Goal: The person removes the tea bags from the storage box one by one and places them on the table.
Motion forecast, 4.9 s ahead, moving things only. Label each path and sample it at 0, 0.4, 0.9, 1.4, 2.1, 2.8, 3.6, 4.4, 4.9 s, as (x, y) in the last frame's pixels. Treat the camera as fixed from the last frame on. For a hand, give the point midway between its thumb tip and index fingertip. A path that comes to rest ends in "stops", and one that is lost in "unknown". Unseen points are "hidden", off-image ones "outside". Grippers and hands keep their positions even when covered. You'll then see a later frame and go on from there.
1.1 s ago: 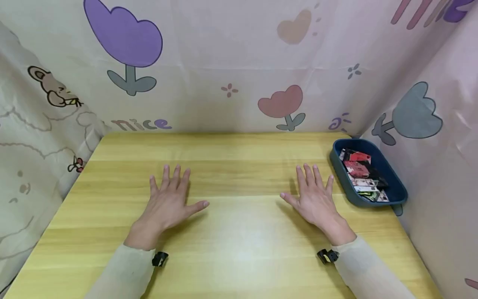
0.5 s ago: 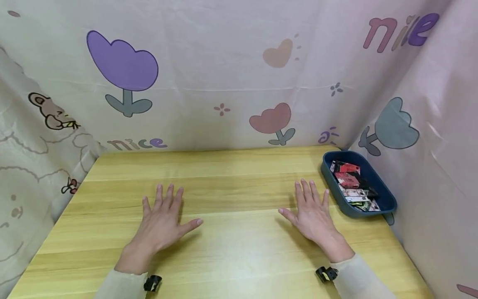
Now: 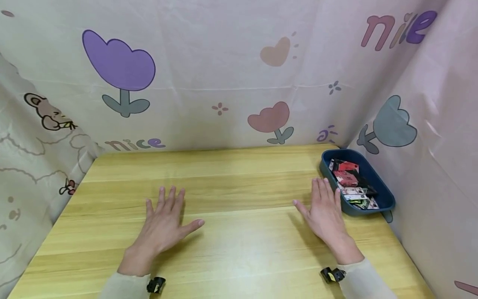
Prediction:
blue plastic storage box: (357, 183) (357, 183) (353, 180) (327, 174) (283, 175) (254, 185) (251, 184) (243, 185) (235, 186)
left hand: (185, 205) (194, 209) (200, 213) (201, 213) (207, 208) (209, 201) (216, 197) unknown
right hand: (302, 190) (327, 186) (326, 190) (306, 191) (278, 199) (265, 199) (273, 188) (264, 186) (256, 187)

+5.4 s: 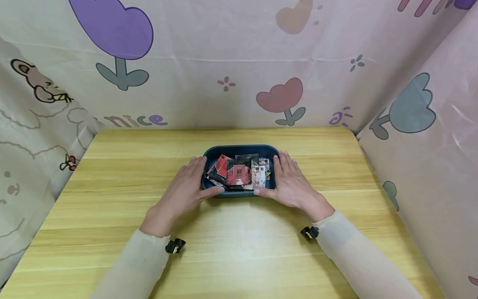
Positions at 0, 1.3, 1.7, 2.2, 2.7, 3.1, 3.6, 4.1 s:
dusky pink and black tea bag: (238, 173) (240, 169) (243, 169) (243, 169) (243, 170) (244, 171) (246, 170) (235, 158)
left hand: (208, 173) (229, 167) (240, 168) unknown

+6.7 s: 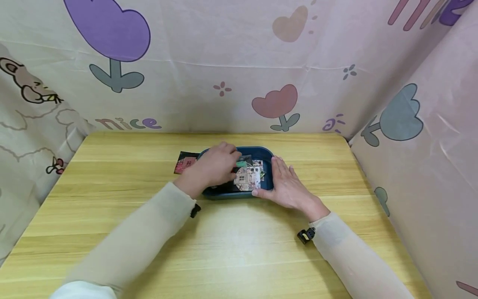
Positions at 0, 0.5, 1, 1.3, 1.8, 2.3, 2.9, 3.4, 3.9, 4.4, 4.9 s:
beige and black tea bag: (243, 179) (246, 179) (248, 179) (249, 177) (248, 174) (213, 150) (171, 153) (169, 161) stops
left hand: (233, 166) (240, 178) (241, 179) (244, 177) (241, 175) (203, 153) (162, 155) (157, 159) (154, 162) (155, 162) (160, 160)

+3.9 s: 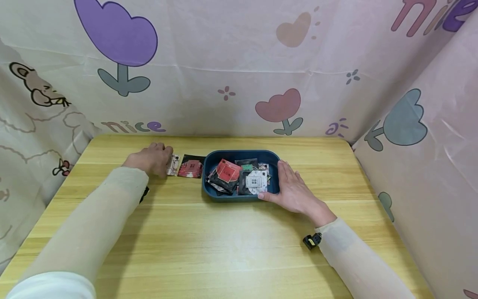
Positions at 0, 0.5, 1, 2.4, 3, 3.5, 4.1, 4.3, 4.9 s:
white and black tea bag: (254, 182) (254, 182) (254, 182) (261, 181) (258, 179) (258, 179) (259, 177) (259, 177) (248, 172)
left hand: (158, 165) (159, 164) (164, 163) (254, 180) (249, 178) (250, 178) (252, 177) (252, 177) (242, 173)

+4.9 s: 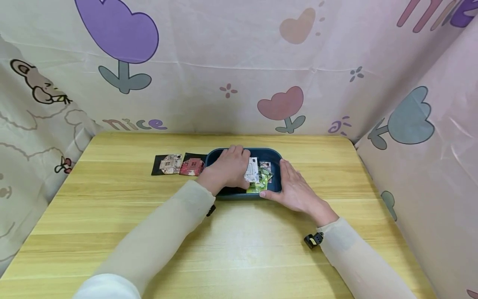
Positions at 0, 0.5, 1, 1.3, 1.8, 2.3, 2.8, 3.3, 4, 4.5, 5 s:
white and black tea bag: (251, 170) (218, 161) (164, 150) (146, 153) (140, 162) (144, 164) (146, 164) (146, 164) (141, 165) (136, 165) (136, 165)
bright red and black tea bag: (229, 168) (229, 168) (229, 168) (229, 168) (229, 168) (229, 168) (229, 168) (229, 168) (229, 168) (229, 168) (241, 171)
left hand: (244, 171) (210, 162) (154, 152) (133, 154) (124, 163) (129, 162) (131, 163) (131, 163) (173, 150) (223, 172) (231, 172)

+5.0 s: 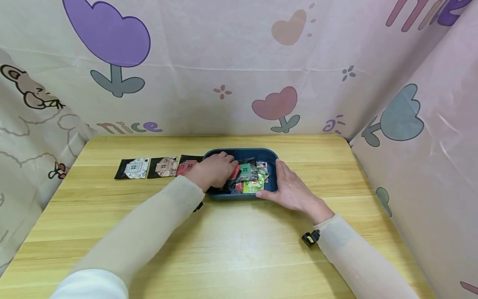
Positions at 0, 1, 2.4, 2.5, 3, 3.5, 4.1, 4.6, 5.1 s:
bright red and black tea bag: (234, 173) (236, 172) (206, 158) (197, 159) (185, 186) (189, 192) (192, 192) stops
left hand: (227, 172) (232, 175) (199, 161) (191, 162) (179, 184) (183, 191) (186, 189) stops

